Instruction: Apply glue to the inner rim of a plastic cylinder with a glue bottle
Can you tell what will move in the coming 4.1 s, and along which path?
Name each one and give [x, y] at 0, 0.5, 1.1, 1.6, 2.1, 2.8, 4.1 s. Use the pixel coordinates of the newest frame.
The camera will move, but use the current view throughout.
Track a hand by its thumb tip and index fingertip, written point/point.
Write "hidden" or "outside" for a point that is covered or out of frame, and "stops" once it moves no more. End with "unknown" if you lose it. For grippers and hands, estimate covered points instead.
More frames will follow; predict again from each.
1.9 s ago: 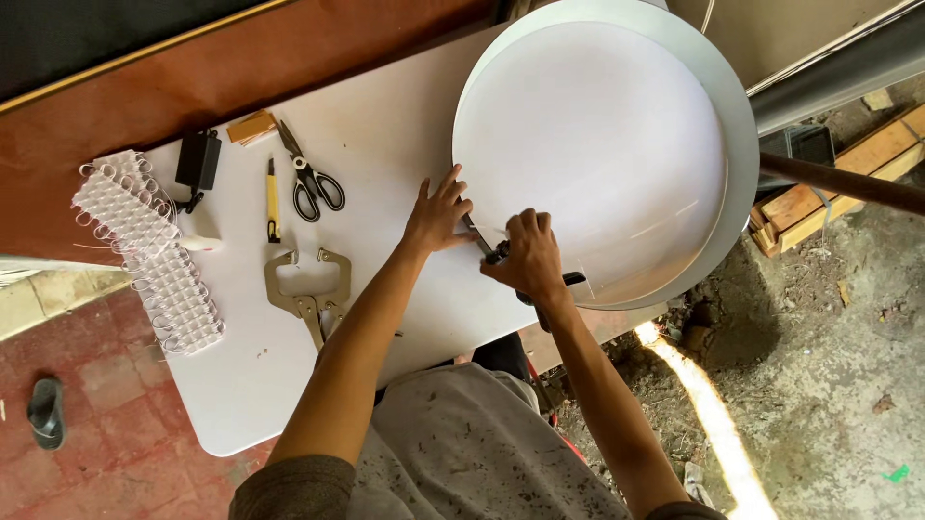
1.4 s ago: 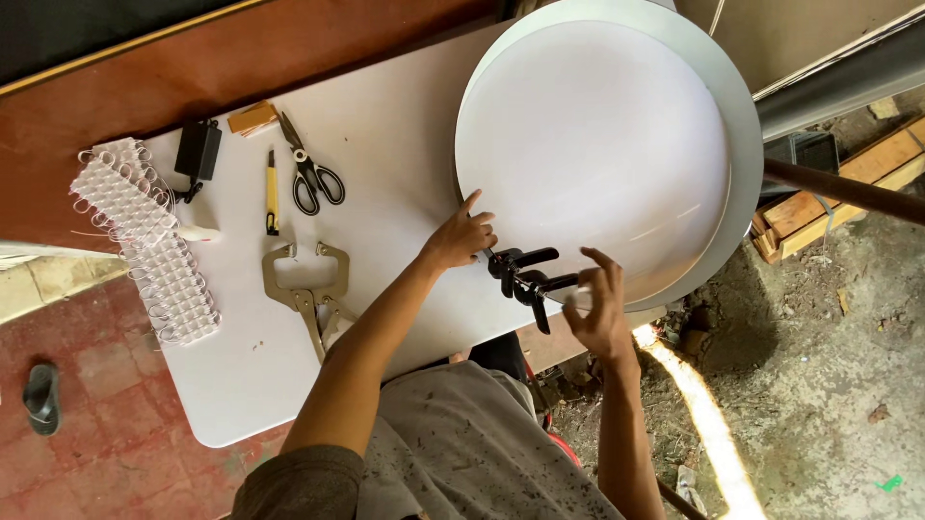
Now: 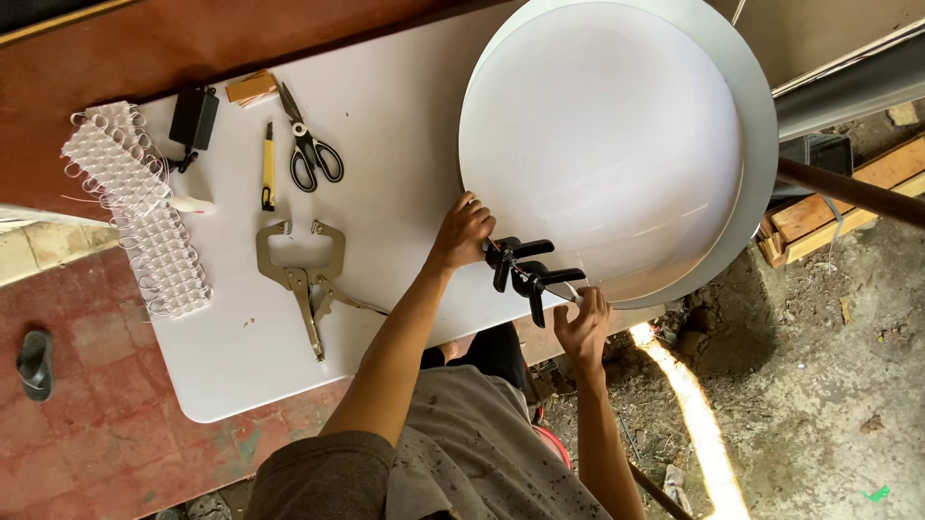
small glue bottle with thin nozzle: [578, 299] [576, 295] [574, 296] [594, 302] [615, 277] [560, 232] [528, 216]
right hand: [566, 311]/[572, 296] [563, 307]/[572, 291] [562, 306]/[570, 293] [581, 315]/[579, 294] [603, 286]/[598, 277] [561, 242]/[549, 230] [527, 220]/[518, 214]

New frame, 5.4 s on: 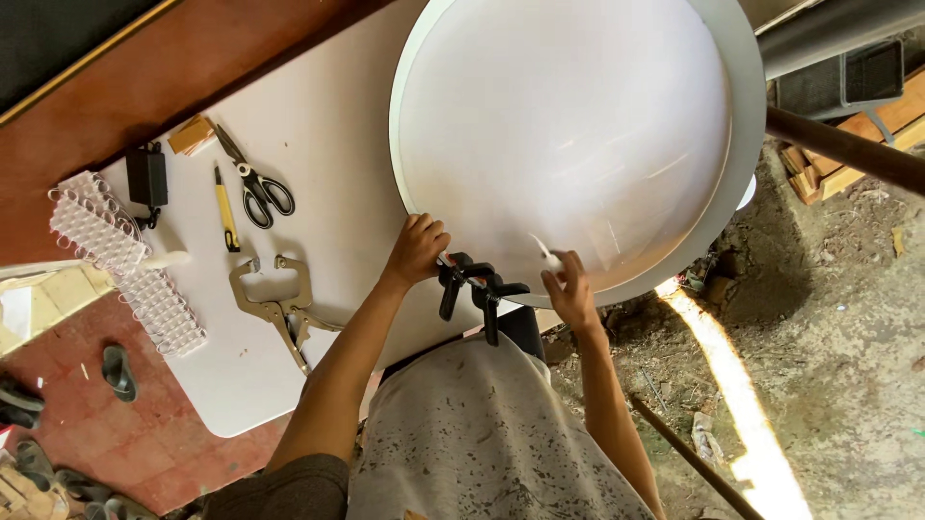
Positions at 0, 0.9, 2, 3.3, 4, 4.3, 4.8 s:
large shallow plastic cylinder: [577, 124] [569, 138] [568, 140] [571, 143] [582, 130] stops
small glue bottle with thin nozzle: [552, 261] [550, 269] [548, 271] [543, 261] [508, 251] [505, 249] [499, 245]
right hand: [544, 271]/[544, 257] [541, 279]/[545, 269] [539, 280]/[543, 269] [538, 269]/[535, 253] [506, 256]/[503, 246] [501, 255]/[500, 247] [493, 252]/[493, 243]

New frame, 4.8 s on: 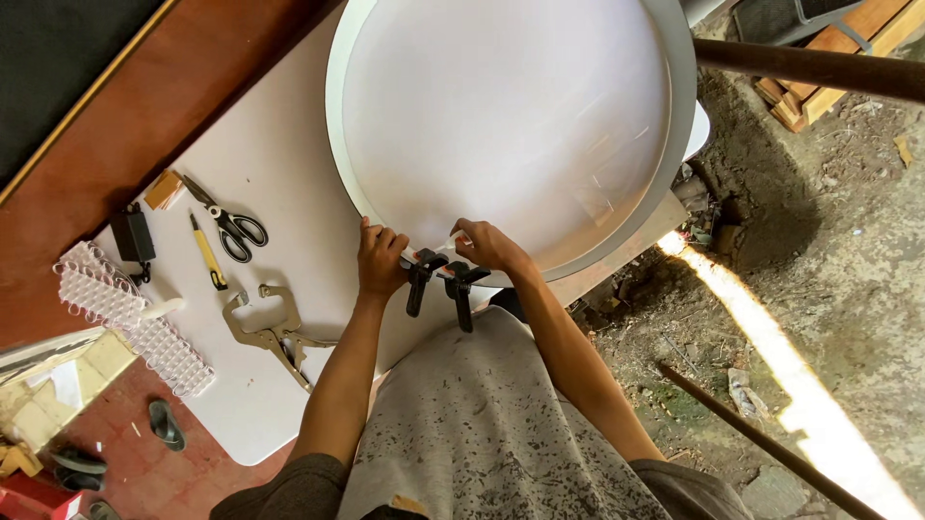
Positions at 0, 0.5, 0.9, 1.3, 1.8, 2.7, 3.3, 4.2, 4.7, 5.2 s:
small glue bottle with thin nozzle: [460, 237] [459, 240] [459, 241] [458, 239] [460, 239] [514, 236] [517, 238] [511, 238] stops
right hand: [454, 245]/[455, 236] [457, 247]/[453, 238] [458, 248]/[453, 239] [457, 246]/[450, 237] [457, 246]/[452, 237] [511, 245]/[509, 229] [512, 244]/[511, 229] [500, 246]/[506, 234] [497, 247]/[501, 238] [493, 247]/[495, 240]

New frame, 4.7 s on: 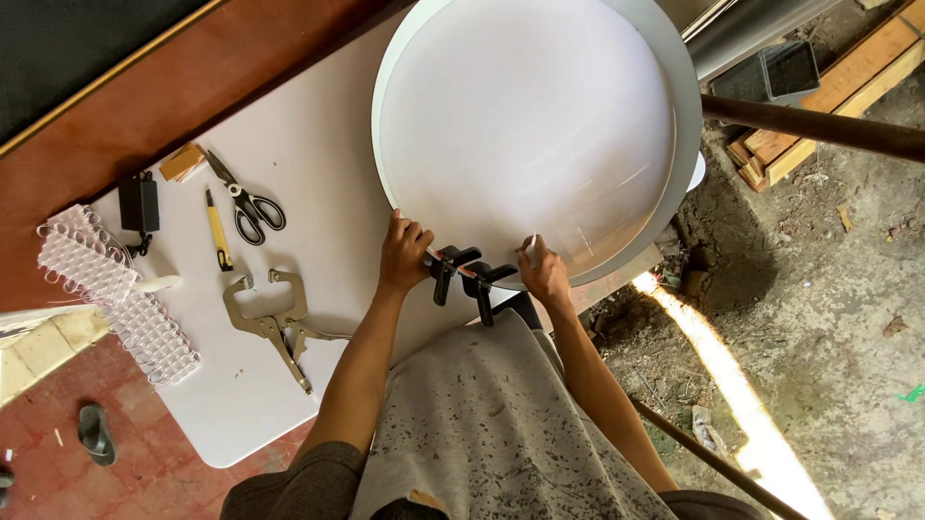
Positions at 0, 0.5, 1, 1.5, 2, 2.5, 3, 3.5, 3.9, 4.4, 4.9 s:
large shallow plastic cylinder: [536, 129] [537, 129] [533, 129] [533, 129] [535, 128] [535, 127] [532, 123] [531, 125] [531, 110] [526, 102] [506, 103]
small glue bottle with thin nozzle: [530, 248] [527, 249] [526, 247] [524, 220] [485, 231] [562, 243] [546, 284] [543, 274] [579, 227] [564, 232] [514, 248]
black spring clamp: [447, 263] [447, 263] [447, 263] [447, 263] [447, 263] [447, 263] [447, 263] [439, 242] [431, 150] [425, 143] [395, 154]
black spring clamp: [480, 280] [480, 280] [480, 280] [480, 280] [480, 280] [480, 280] [480, 280] [476, 265] [484, 197] [482, 190] [440, 205]
left hand: [432, 252]/[427, 245] [436, 253]/[427, 245] [426, 274]/[425, 225] [392, 321]/[390, 327] [415, 243]/[412, 230] [419, 231]/[420, 235] [415, 303]/[426, 296] [464, 290]/[453, 266] [463, 257]/[443, 217] [438, 227]/[441, 208] [399, 218]/[417, 215]
right hand: [515, 254]/[519, 247] [512, 253]/[515, 247] [510, 255]/[513, 246] [507, 221]/[505, 226] [457, 237]/[476, 236] [539, 240]/[547, 248] [545, 299]/[537, 284] [535, 290]/[539, 287] [561, 257]/[566, 252] [545, 262]/[551, 257] [502, 270]/[509, 265]

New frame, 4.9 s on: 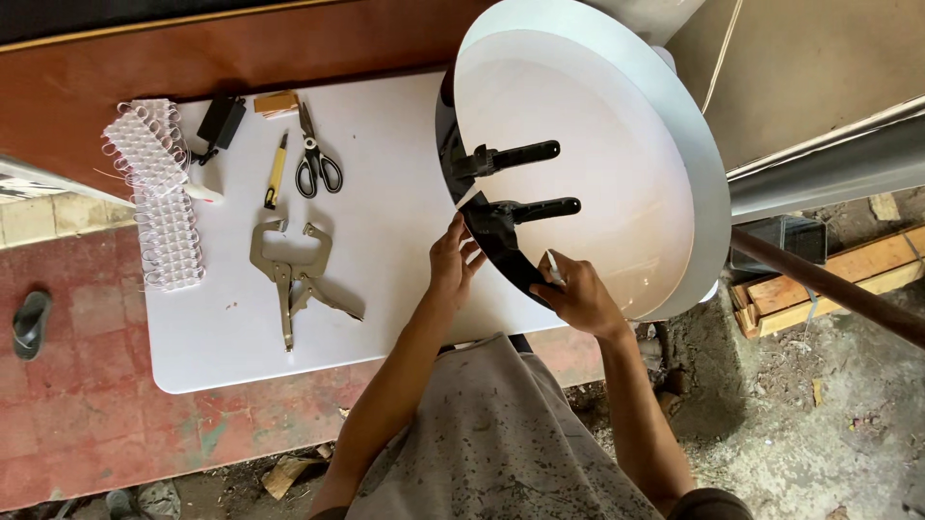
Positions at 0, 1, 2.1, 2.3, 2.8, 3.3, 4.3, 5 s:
large shallow plastic cylinder: [584, 162] [571, 191] [573, 186] [576, 186] [576, 189] [579, 186] [573, 184] [570, 182]
small glue bottle with thin nozzle: [556, 274] [484, 304] [492, 283] [486, 287] [504, 272] hidden hidden hidden
black spring clamp: [484, 160] [435, 236] stops
black spring clamp: [502, 218] [447, 265] [447, 265] [447, 265] [447, 265] [450, 268] [450, 266] [434, 334]
left hand: [462, 215]/[475, 220] [353, 325]/[361, 327] [477, 291]/[455, 274] [478, 285]/[457, 268] [475, 313]/[452, 285] [421, 230]/[420, 242] [449, 255]/[435, 261] [418, 257]/[417, 261]
right hand: [537, 291]/[548, 287] [479, 313]/[482, 304] [491, 292]/[477, 281] [486, 300]/[471, 259] [494, 279]/[492, 271] [427, 316]/[462, 279] [427, 282]/[454, 270] [419, 356]/[431, 312]

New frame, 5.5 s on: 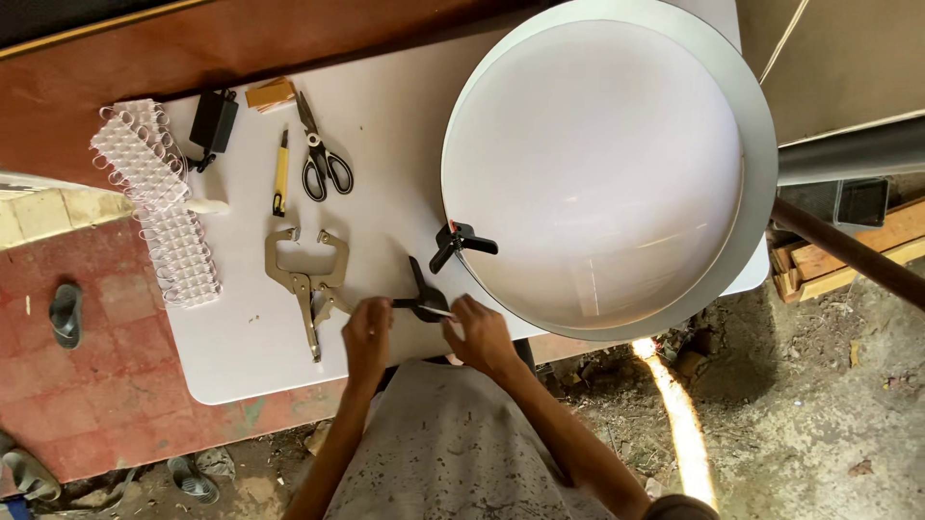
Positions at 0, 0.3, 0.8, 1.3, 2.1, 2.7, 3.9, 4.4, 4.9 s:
large shallow plastic cylinder: [608, 170] [616, 171] [618, 164] [611, 168] [591, 182] [587, 181] [606, 173] [623, 159] [619, 161]
small glue bottle with thin nozzle: [451, 316] [521, 298] [532, 316] [532, 317] [519, 265] [510, 268] [513, 265] [521, 252] [515, 258]
left hand: [384, 301]/[389, 302] [499, 283]/[472, 274] [483, 280]/[460, 258] [480, 279]/[463, 256] [487, 278]/[464, 259] [483, 280]/[456, 254] [486, 281]/[473, 256] stops
right hand: [437, 323]/[449, 319] [506, 301]/[516, 298] [533, 327]/[515, 304] [524, 330]/[518, 317] [518, 275]/[517, 274] [513, 280]/[512, 272] [514, 273]/[507, 269] [524, 257]/[517, 247] [512, 266]/[506, 259]

